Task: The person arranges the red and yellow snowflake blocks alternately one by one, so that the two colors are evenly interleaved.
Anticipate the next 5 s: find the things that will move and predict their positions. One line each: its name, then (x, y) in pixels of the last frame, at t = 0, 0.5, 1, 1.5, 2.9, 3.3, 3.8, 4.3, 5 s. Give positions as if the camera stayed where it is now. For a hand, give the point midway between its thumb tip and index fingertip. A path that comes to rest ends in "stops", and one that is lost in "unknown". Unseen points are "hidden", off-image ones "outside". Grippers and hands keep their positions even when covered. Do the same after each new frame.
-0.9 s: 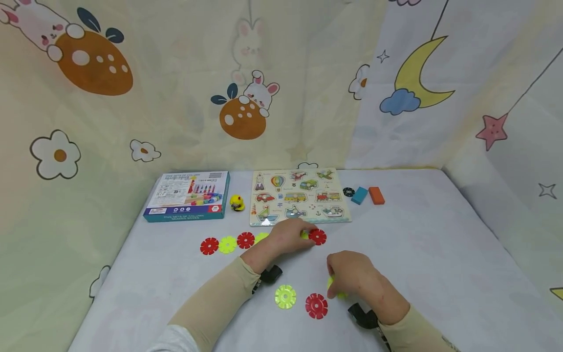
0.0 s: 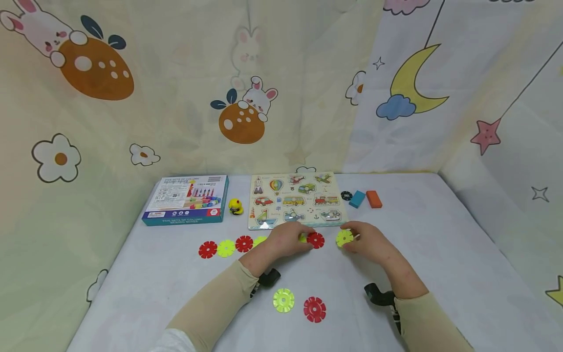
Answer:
yellow snowflake block: (345, 238) (334, 235) stops
red snowflake block: (315, 309) (315, 309) (315, 309) (315, 309) (314, 310) (315, 307) (324, 273) (354, 235) (350, 235)
left hand: (317, 241) (317, 241) (320, 242) (335, 240) stops
right hand: (343, 239) (340, 236) (340, 239) (340, 238) (315, 314) (316, 308) (326, 272) (356, 232) (358, 239)

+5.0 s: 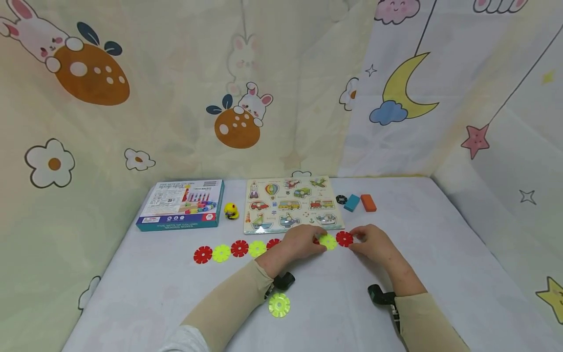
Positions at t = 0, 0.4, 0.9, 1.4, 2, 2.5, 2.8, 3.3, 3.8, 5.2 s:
yellow snowflake block: (279, 305) (279, 305) (279, 305) (279, 305) (279, 306) (288, 322) (291, 333) (294, 335) (323, 263) (362, 239)
left hand: (330, 244) (333, 241) (347, 240) stops
right hand: (353, 242) (351, 242) (353, 242) (308, 294) (283, 318) (290, 328) (291, 335) (292, 338) (321, 263) (365, 242)

